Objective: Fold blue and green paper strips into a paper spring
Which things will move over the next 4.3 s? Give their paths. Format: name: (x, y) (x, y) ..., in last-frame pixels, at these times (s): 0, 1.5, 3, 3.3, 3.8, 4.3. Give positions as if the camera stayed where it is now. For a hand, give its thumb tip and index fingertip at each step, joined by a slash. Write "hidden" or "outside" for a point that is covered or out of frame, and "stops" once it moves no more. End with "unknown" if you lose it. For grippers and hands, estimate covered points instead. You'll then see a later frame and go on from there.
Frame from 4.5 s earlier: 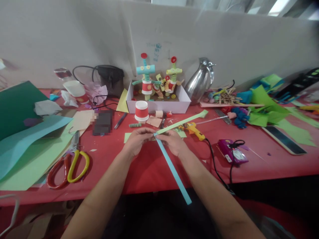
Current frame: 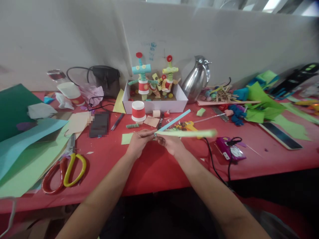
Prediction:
left hand: (156, 136)/(157, 130) (150, 130)/(149, 129) (152, 135)/(151, 133) (151, 135)/(150, 133) (152, 135)/(152, 134) (152, 134)/(147, 128)
right hand: (155, 133)/(158, 134) (153, 133)/(153, 129) (155, 134)/(156, 133) (154, 135)/(156, 133) (155, 134)/(156, 133) (154, 134)/(154, 130)

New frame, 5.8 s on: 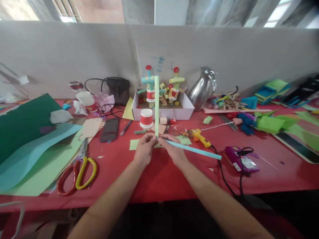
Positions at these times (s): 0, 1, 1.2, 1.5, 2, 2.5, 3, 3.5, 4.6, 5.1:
interfolded blue and green paper strips: (157, 137) (159, 141) (159, 141) (159, 141) (159, 141) (159, 140) (160, 141) (162, 142) (155, 137) (161, 138)

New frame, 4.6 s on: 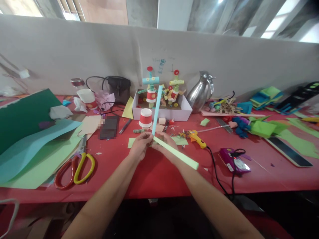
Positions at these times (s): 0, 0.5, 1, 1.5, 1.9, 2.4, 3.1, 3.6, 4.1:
interfolded blue and green paper strips: (154, 136) (159, 137) (157, 138) (157, 140) (157, 139) (157, 140) (157, 142) (155, 134) (159, 136)
right hand: (155, 143)/(156, 134) (161, 137)/(159, 135) (160, 138)/(159, 137) (159, 140)/(158, 139) (160, 139)/(160, 138) (159, 140)/(160, 139) (158, 142)/(159, 140) (155, 143)/(156, 134) (160, 137)/(160, 135)

